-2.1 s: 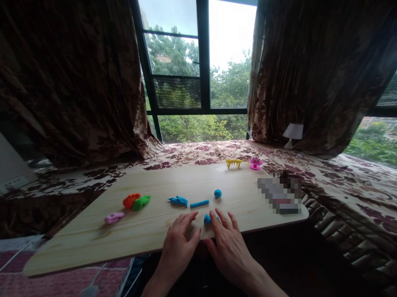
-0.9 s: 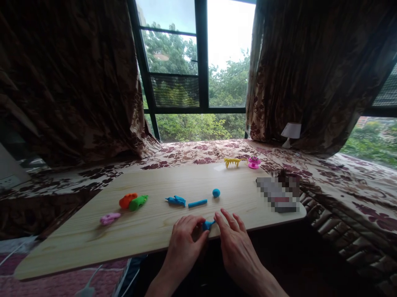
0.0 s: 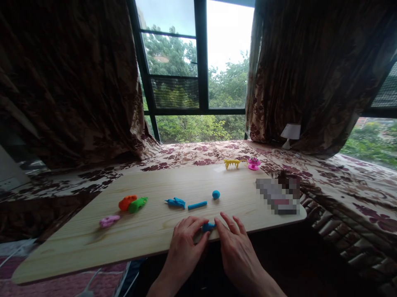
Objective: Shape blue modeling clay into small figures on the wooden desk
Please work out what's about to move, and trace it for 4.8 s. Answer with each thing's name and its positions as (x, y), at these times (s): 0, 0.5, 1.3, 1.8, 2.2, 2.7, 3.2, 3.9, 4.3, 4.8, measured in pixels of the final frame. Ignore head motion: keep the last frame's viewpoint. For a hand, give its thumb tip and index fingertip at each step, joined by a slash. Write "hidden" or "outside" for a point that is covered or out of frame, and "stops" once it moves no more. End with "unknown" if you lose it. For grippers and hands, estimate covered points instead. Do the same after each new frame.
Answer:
blue clay cone: (208, 227) (207, 225) (207, 227) (205, 231) (207, 231) (201, 229) (200, 231) (198, 228) (196, 228) (163, 228)
left hand: (208, 230)/(211, 221) (205, 230)/(208, 221) (204, 228)/(208, 217) (207, 232)/(211, 221) (205, 232)/(208, 221) (198, 229)/(201, 223) (199, 230)/(201, 221) (197, 229)/(199, 220) (197, 229)/(197, 222) (163, 230)/(164, 223)
right hand: (227, 241)/(214, 218) (229, 244)/(216, 220) (214, 225)/(208, 219) (210, 226)/(206, 226) (209, 220)/(209, 224) (207, 216)/(200, 201) (203, 221)/(198, 214) (206, 222)/(197, 216) (206, 226)/(201, 229) (183, 191)/(184, 190)

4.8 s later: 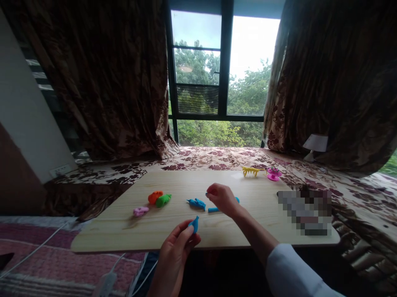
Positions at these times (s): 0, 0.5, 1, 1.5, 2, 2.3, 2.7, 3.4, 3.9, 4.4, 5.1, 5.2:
blue clay cone: (195, 225) (185, 228) (206, 231) (208, 236) (210, 230) (212, 229) (217, 231) (225, 228) (224, 228) (225, 226) (236, 231) (235, 226)
left hand: (195, 227)/(194, 221) (183, 230)/(185, 221) (203, 229)/(206, 225) (205, 233)/(211, 233) (215, 234)/(209, 222) (213, 234)/(209, 222) (220, 241)/(214, 219) (221, 228)/(225, 225) (221, 226)/(226, 217) (225, 229)/(228, 222) (228, 230)/(234, 220) (222, 229)/(228, 217)
right hand: (208, 193)/(208, 193) (200, 204)/(188, 201) (219, 223)/(201, 221) (212, 226)/(204, 224) (218, 229)/(211, 224) (219, 229)/(212, 220) (224, 229)/(220, 228) (235, 231)/(225, 220) (235, 249)/(226, 229) (231, 229)/(224, 223) (243, 245)/(237, 225) (239, 239)/(236, 221)

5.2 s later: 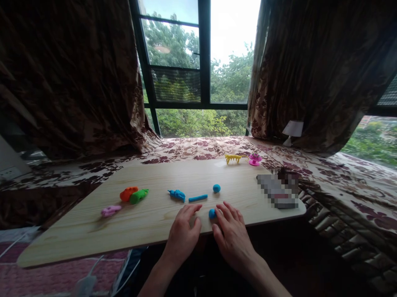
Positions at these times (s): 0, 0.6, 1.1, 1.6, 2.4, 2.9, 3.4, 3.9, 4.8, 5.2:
blue clay cone: (212, 214) (210, 213) (205, 216) (204, 216) (203, 222) (201, 223) (199, 223) (199, 216) (194, 218) (195, 217)
left hand: (198, 218)/(205, 206) (193, 219)/(200, 207) (190, 220)/(199, 207) (194, 218)/(200, 207) (203, 226)/(204, 219) (196, 232)/(196, 207) (198, 229)/(198, 205) (197, 219)/(200, 210) (196, 219)/(197, 216) (196, 221)/(197, 217)
right hand: (216, 226)/(213, 209) (207, 228)/(210, 208) (209, 231)/(205, 212) (209, 230)/(204, 210) (217, 243)/(207, 216) (214, 242)/(205, 217) (210, 241)/(201, 217) (208, 222)/(200, 213) (197, 215)/(195, 217) (199, 218)/(196, 218)

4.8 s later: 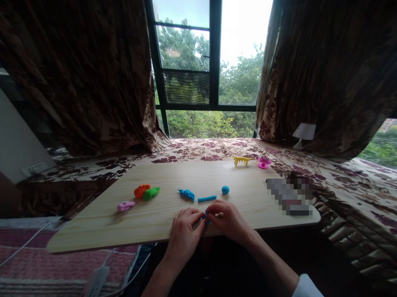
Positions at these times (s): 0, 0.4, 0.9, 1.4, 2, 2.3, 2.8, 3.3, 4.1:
left hand: (206, 219)/(207, 215) (207, 221)/(207, 216) (203, 224)/(206, 211) (205, 223)/(203, 207) (199, 216)/(206, 208) (204, 219)/(208, 207) (195, 218)/(199, 210) (205, 216)/(209, 213) (211, 212)/(211, 210)
right hand: (208, 215)/(206, 217) (210, 218)/(207, 218) (210, 216)/(205, 214) (207, 212)/(211, 216) (208, 213)/(203, 213) (207, 215)/(204, 214) (206, 216)/(203, 215) (210, 211)/(206, 214) (222, 210)/(214, 208)

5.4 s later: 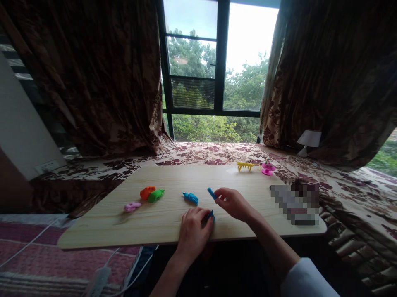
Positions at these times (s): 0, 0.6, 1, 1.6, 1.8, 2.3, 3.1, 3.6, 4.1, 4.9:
blue clay stick: (213, 195) (214, 204) stops
right hand: (218, 201)/(213, 199) (216, 208)/(213, 208) (214, 212)/(211, 211) (215, 211)/(212, 209) (217, 211)/(213, 209) (216, 213)/(213, 213) (221, 213)/(214, 210) (224, 213)/(216, 211) stops

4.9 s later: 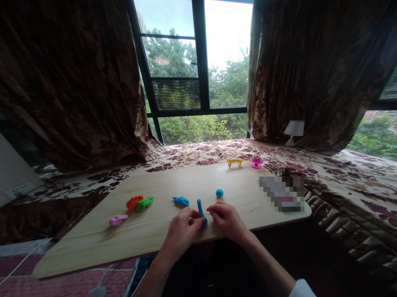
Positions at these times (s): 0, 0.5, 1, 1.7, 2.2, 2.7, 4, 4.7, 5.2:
blue clay cone: (204, 223) (204, 221) (207, 213) (209, 214) (209, 214) (198, 214) (203, 223) stops
blue clay stick: (200, 209) (199, 206) (194, 206) (198, 199) (201, 199) (196, 200) (202, 209) (203, 211) (203, 207)
left hand: (203, 218)/(203, 218) (203, 215)/(206, 215) (202, 213)/(204, 207) (202, 211)/(207, 202) (205, 211)/(209, 203) (200, 212)/(202, 208) (194, 220)/(199, 217) (200, 220)/(205, 216) (199, 216)/(202, 215)
right hand: (213, 212)/(206, 212) (211, 214)/(205, 213) (209, 219)/(204, 208) (214, 212)/(206, 208) (214, 212)/(206, 207) (213, 209)/(206, 205) (203, 218)/(198, 216) (203, 220)/(201, 221) (205, 215)/(204, 217)

